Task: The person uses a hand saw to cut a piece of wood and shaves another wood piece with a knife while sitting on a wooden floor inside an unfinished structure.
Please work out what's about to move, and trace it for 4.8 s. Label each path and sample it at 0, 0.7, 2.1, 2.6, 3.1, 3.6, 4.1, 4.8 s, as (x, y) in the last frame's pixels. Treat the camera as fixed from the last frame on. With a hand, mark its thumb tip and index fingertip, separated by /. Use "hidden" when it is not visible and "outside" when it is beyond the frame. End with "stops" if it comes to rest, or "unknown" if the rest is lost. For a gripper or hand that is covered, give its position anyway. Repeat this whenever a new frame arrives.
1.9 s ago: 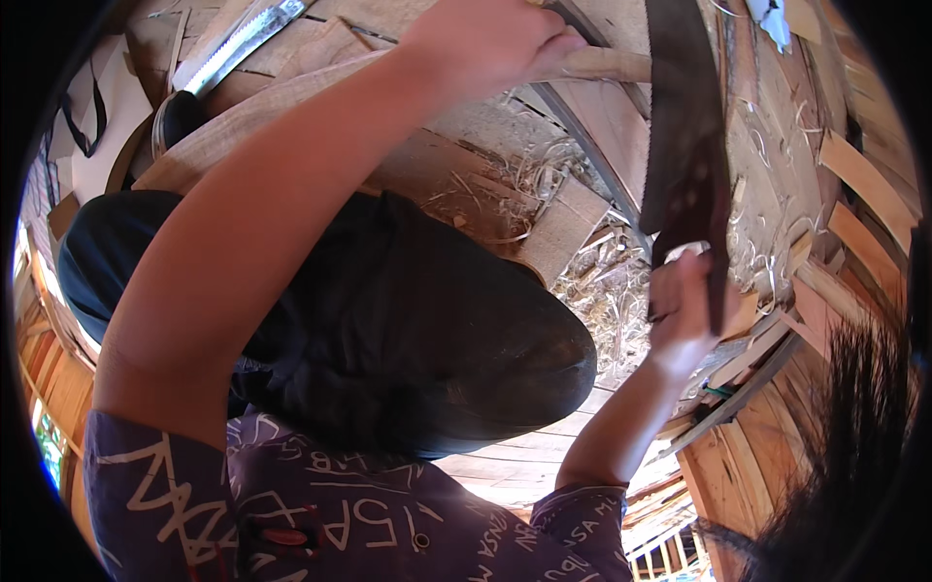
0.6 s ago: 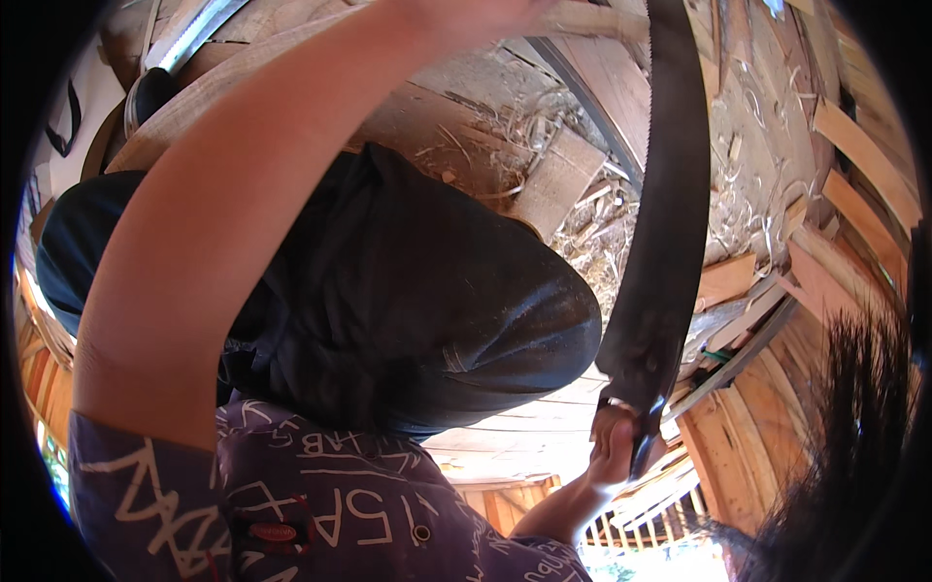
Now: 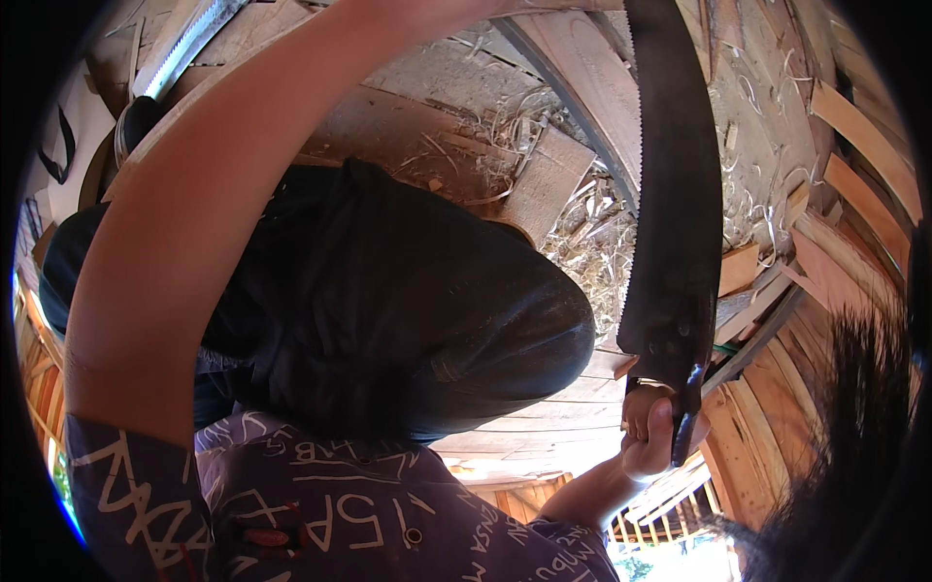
hand saw with dark handle: (677, 196) (685, 124) (662, 213) (670, 45) (646, 208) (662, 78) (662, 164) (649, 212)
long tapered wooden stick: (240, 58) hidden (244, 63) (266, 63) (285, 55) (271, 64) (295, 51) (255, 58)
right hand: (658, 400)/(653, 385) (690, 282)/(673, 310) (618, 399)/(614, 404) (679, 175)/(678, 221) (597, 427)/(587, 437) (664, 258)/(645, 284) (622, 342)/(617, 369) (609, 406)/(608, 418)

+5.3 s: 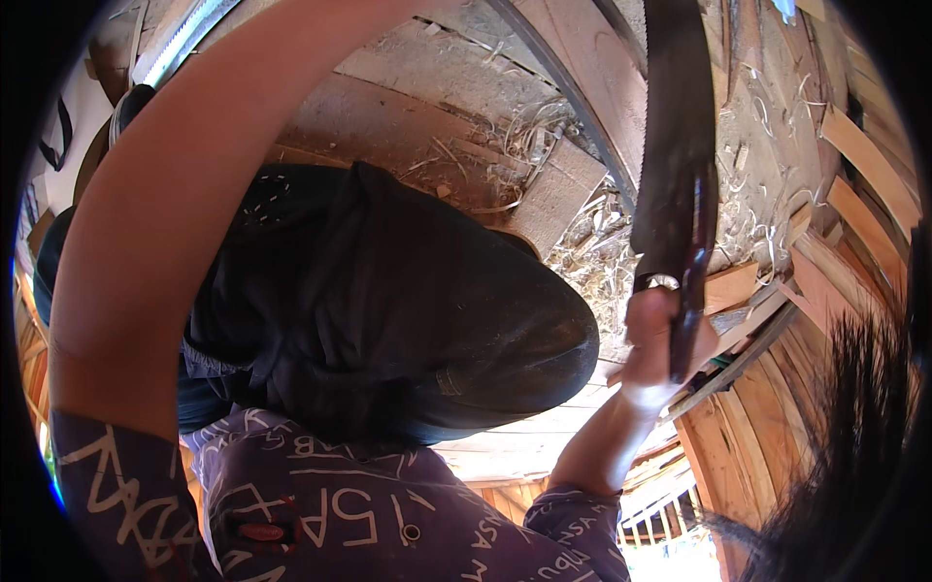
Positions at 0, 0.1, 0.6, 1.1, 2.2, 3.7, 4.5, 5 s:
hand saw with dark handle: (680, 131) (684, 151) (688, 162) (689, 192) (673, 187) (658, 239) (645, 247) (684, 86)
long tapered wooden stick: (238, 54) (233, 55) (223, 55) (254, 62) (246, 57) hidden hidden (215, 71)
right hand: (659, 301)/(646, 324) (633, 341)/(625, 344) (640, 341)/(631, 339) (636, 383)/(624, 399) (626, 353)/(622, 363) (611, 423)/(603, 424) (590, 428)/(581, 442) (673, 238)/(663, 253)

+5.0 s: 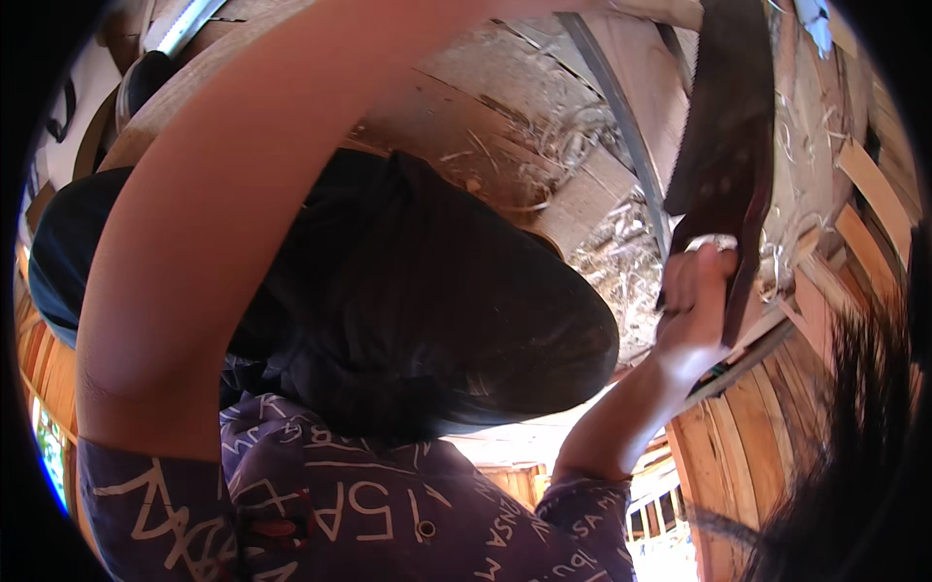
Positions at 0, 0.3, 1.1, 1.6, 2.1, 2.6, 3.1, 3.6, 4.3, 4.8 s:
hand saw with dark handle: (728, 116) (682, 240) (726, 137) (771, 240) (731, 305) (738, 374) (731, 330) (706, 275) (715, 242) (681, 187)
long tapered wooden stick: (240, 44) (282, 21) outside (474, 18) (413, 73) (407, 30) (414, 105) (444, 96) (493, 46) (442, 56)
right hand: (700, 262)/(688, 274) (610, 427)/(610, 431) (692, 262)/(682, 283) (625, 366)/(610, 378) (608, 385)/(603, 378) (590, 417)/(580, 410) (592, 400)/(577, 401) (588, 370)/(570, 380) (600, 373)/(588, 393) (596, 365)/(592, 385)

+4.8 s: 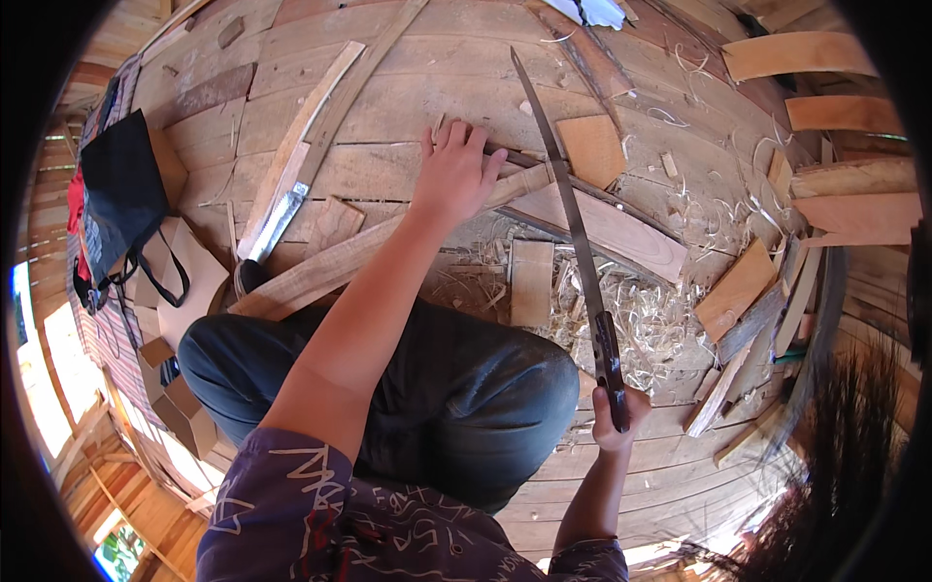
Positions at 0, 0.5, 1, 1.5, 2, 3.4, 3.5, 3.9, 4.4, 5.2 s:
hand saw with dark handle: (574, 221) (572, 217) (569, 223) (568, 239) (571, 240) (559, 203) (556, 214) (561, 193) (570, 242) (575, 228)
long tapered wooden stick: (390, 236) (389, 237) (388, 235) (387, 234) (390, 226) (387, 233) (383, 232) (391, 237) (386, 237) (382, 219)
right hand: (594, 386)/(608, 408) (595, 374)/(607, 394) (590, 373)/(600, 397) (583, 393)/(595, 416) (582, 406)/(595, 431) (584, 356)/(595, 382) (578, 378)/(589, 402) (585, 346)/(596, 372) (583, 400)/(594, 425) (601, 391)/(614, 417)

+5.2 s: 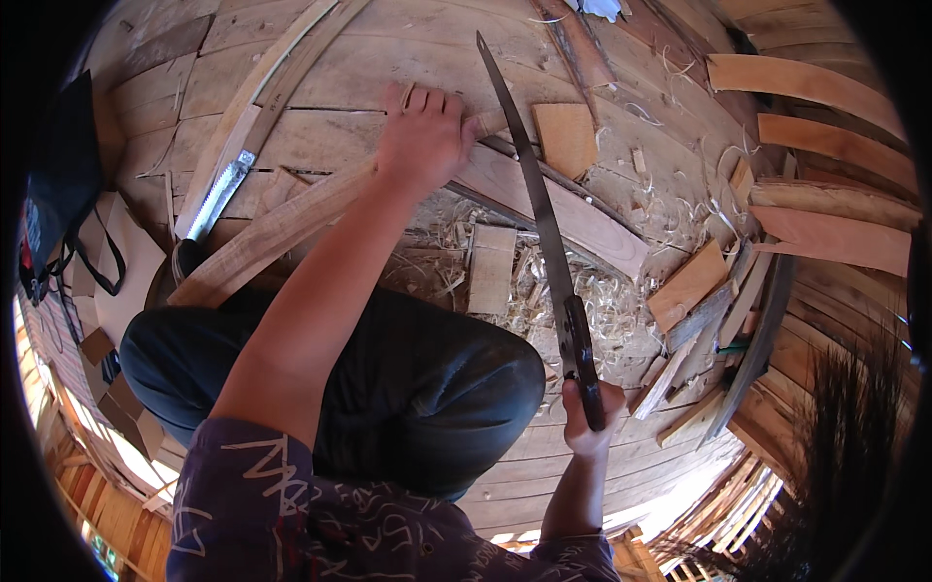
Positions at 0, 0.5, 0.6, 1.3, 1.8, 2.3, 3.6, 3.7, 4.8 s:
hand saw with dark handle: (546, 221) (542, 249) (545, 249) (537, 242) (536, 208) (541, 217) (543, 217) (553, 229) (525, 167)
long tapered wooden stick: (338, 196) (342, 207) (342, 205) (326, 205) (325, 206) (326, 205) (323, 210) (327, 205) (316, 202)
left hand: (468, 123)/(450, 106) (488, 147)/(472, 125) (485, 141)/(471, 124) (461, 124)/(451, 115) (455, 125)/(445, 125) (457, 127)/(448, 121) (460, 124)/(451, 119) (463, 121)/(455, 116) (450, 116)/(439, 117)
right hand: (565, 386)/(577, 411) (551, 411)/(564, 435) (553, 412)/(565, 437) (547, 410)/(563, 430) (545, 358)/(558, 385) (556, 371)/(567, 397) (562, 363)/(566, 381) (570, 396)/(573, 412) (540, 299)/(554, 327)

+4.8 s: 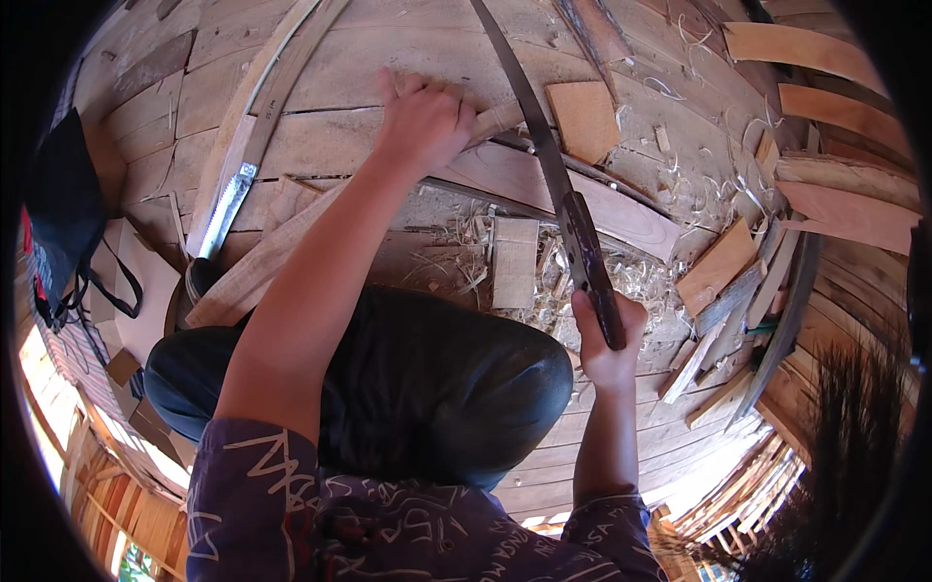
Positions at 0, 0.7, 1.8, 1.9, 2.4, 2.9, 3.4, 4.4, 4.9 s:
hand saw with dark handle: (549, 157) (562, 196) (568, 231) (575, 244) (617, 316) (637, 336) (626, 314) (653, 330) (606, 266)
long tapered wooden stick: (328, 204) (337, 206) (325, 212) (318, 210) (343, 192) (355, 216) (354, 224) (357, 215) (364, 214)
left hand: (463, 103)/(451, 104) (471, 118)/(459, 112) (483, 111)/(470, 86) (461, 134)/(446, 103) (342, 230)/(319, 184) (342, 260)/(311, 210) (352, 264)/(322, 215) (371, 234)/(346, 184) (399, 226)/(375, 177)
right hand: (569, 298)/(583, 326) (578, 344)/(588, 371) (568, 376)/(570, 398) (563, 382)/(564, 402) (561, 419)/(559, 416) (571, 412)/(570, 413) (545, 394)/(551, 397) (585, 423)/(577, 431) (571, 393)/(571, 411)

